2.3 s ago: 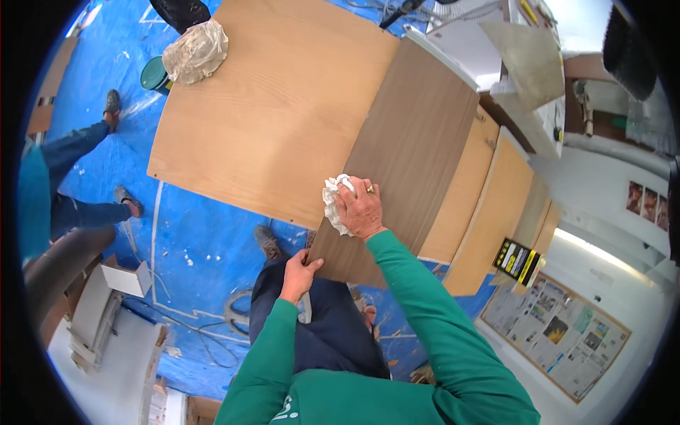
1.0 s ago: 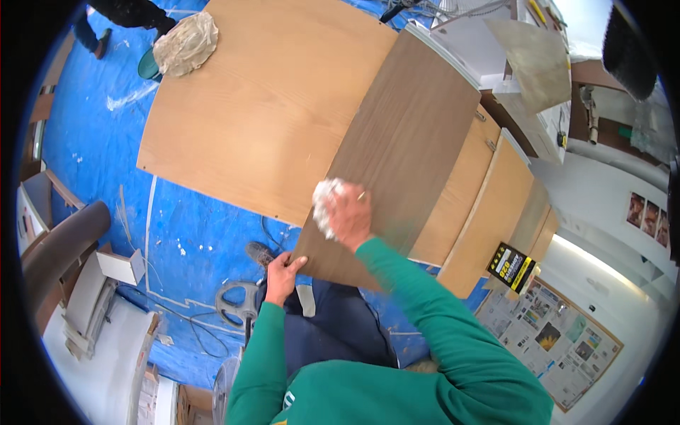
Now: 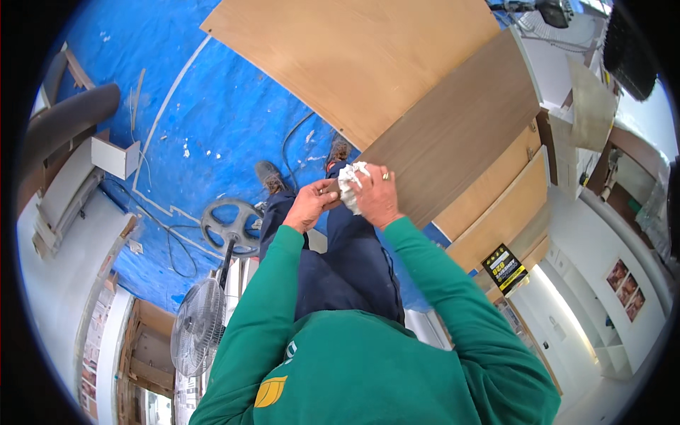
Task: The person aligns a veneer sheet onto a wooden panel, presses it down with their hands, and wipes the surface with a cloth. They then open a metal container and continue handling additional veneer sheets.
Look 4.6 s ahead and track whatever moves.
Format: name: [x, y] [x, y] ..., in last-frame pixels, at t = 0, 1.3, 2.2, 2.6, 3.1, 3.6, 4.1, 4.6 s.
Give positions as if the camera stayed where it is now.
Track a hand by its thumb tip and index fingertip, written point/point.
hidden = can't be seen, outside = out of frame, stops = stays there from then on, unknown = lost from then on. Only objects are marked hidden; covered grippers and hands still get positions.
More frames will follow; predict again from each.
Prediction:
white cloth: [354, 186] [363, 144] [413, 39] [413, 39] [427, 77] [455, 177] [449, 187] [548, 124]
left hand: [335, 190]/[338, 181] [257, 163]/[256, 163] outside outside [335, 78]/[354, 57] [436, 114]/[459, 99] [455, 114]/[471, 93] [455, 111]/[469, 91]
right hand: [353, 184]/[358, 172] [373, 130]/[380, 120] [409, 91]/[404, 57] [369, 171]/[374, 157] [385, 210]/[393, 200] [384, 189]/[410, 170] [390, 189]/[409, 175] [511, 97]/[524, 96]

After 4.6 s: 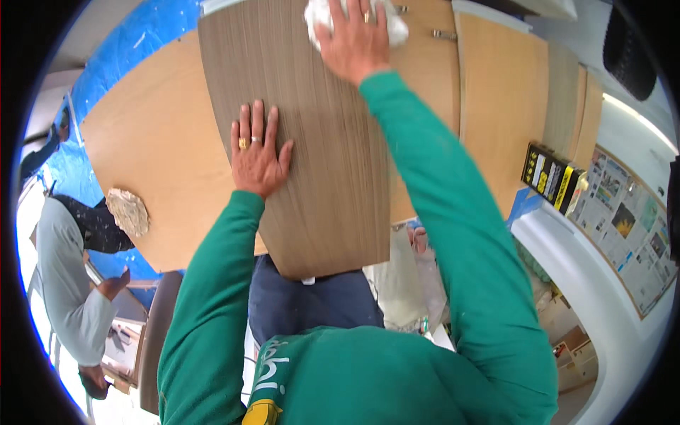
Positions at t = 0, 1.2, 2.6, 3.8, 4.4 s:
white cloth: [355, 21] [359, 102] [363, 186] [327, 302] [336, 278]
left hand: [287, 141]/[273, 108] [286, 143]/[272, 110] [288, 135]/[275, 103] [278, 130]/[267, 101] [296, 265]/[284, 250]
right hand: [319, 29]/outside [322, 119]/[332, 85] [346, 171]/[340, 166] [326, 282]/[331, 275] [350, 255]/[352, 243]

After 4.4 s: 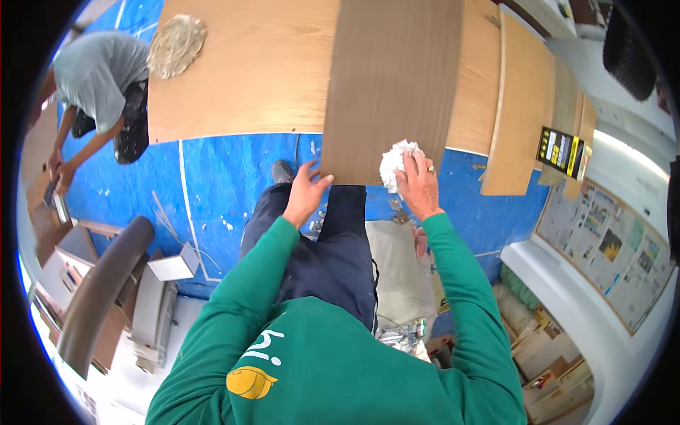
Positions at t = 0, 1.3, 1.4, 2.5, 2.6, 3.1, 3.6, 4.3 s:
white cloth: [399, 165] [350, 53] [347, 44] outside outside outside outside [413, 7]
left hand: [329, 177]/[315, 165] [333, 185]/[327, 173] [331, 185]/[324, 172] [384, 115]/[374, 91] [382, 117]/[372, 92] [372, 120]/[361, 90] [372, 117]/[362, 87] [369, 106]/[363, 77]
right hand: [397, 172]/[404, 156] [347, 56]/[353, 47] [349, 41]/[355, 34] outside outside outside outside outside

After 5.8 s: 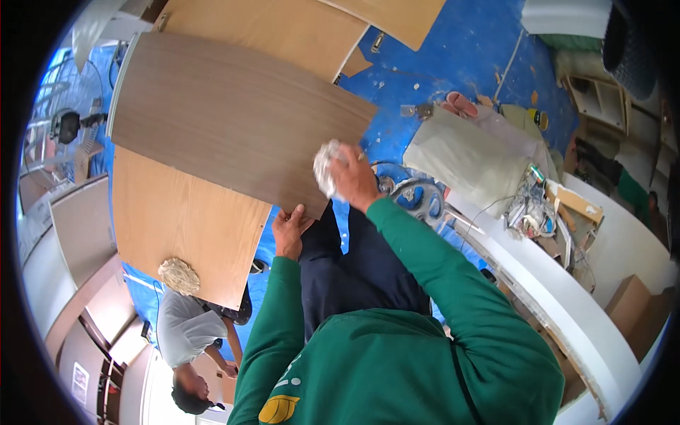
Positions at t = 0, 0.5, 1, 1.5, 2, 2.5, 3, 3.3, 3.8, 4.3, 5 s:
white cloth: [329, 168] [342, 133] [337, 116] [314, 129] [263, 148] [263, 148] [263, 148] [263, 148] [263, 148] [263, 148] hidden
black and yellow adhesive can: outside outside outside outside outside outside outside outside outside [507, 91] [372, 127]
left hand: [300, 203]/[300, 204] [304, 207]/[302, 200] [302, 220]/[300, 217] [280, 287]/[279, 285] [352, 249]/[346, 251] [404, 169]/[388, 181] [422, 79]/[395, 82] [449, 52]/[422, 66] [508, 52]/[488, 63] [491, 116]/[478, 119] [410, 102]/[406, 116]
right hand: [330, 168]/[332, 164] [338, 142]/[344, 123] [343, 115]/[341, 101] [295, 127]/[299, 114] [403, 123]/[405, 108] [458, 112]/[458, 108] outside outside outside [521, 70]/[479, 35] [387, 116]/[363, 109]

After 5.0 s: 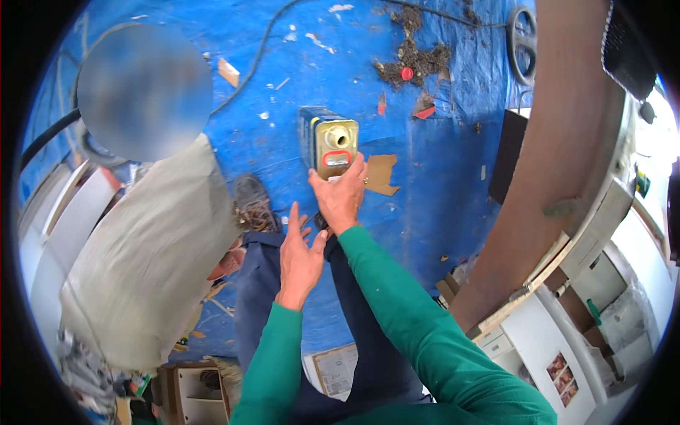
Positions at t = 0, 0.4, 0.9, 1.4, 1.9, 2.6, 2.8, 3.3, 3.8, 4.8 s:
red cap: [407, 73] [407, 73] [396, 84] [330, 165] [348, 162] [338, 154] [333, 156] [334, 155] [334, 153] [356, 153]
left hand: [324, 233]/[293, 205] [337, 210]/[311, 179] [313, 182]/[301, 159] [320, 171]/[316, 150] [282, 186]/[272, 162] [331, 178]/[323, 161] [337, 171]/[328, 157] [336, 162]/[329, 157] [330, 154]/[327, 155] [278, 150]/[262, 151]
right hand: [312, 173]/[356, 151] [403, 103]/[412, 107] [408, 85]/[400, 85] [350, 165]/[344, 164] [350, 174]/[353, 171] [346, 159]/[346, 146] [347, 156]/[341, 144] [343, 154]/[342, 146] [343, 151]/[343, 147] [323, 173]/[364, 152]

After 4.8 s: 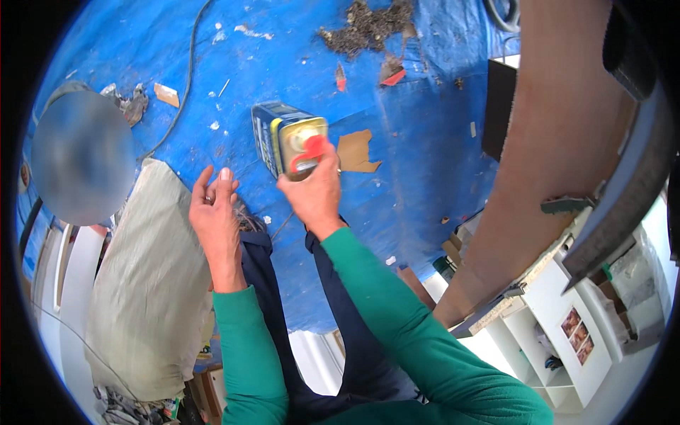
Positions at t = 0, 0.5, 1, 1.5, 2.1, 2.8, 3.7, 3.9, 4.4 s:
black and yellow adhesive can: [291, 141] [423, 121] [399, 121] hidden hidden hidden hidden hidden hidden
red cap: [316, 146] [464, 137] hidden hidden hidden hidden hidden hidden hidden
glue-coated veneer sheet: hidden hidden hidden [631, 166] [631, 166] [631, 166] [644, 198] [639, 209] [625, 218]
left hand: [224, 170]/[213, 169] [228, 183]/[223, 176] [251, 204]/[238, 190] [245, 368]/[235, 362] [378, 420]/[348, 407] [617, 173]/[612, 175] [648, 208]/[647, 202] [630, 234]/[629, 229] [623, 157]/[607, 153]
right hand: [284, 175]/[326, 142] [424, 123]/[433, 121] [404, 133]/[415, 145] [298, 358]/[295, 332] [478, 349]/[472, 331] [363, 402]/[351, 399] [547, 321]/[533, 312] [598, 262]/[589, 246] [630, 269]/[629, 259]

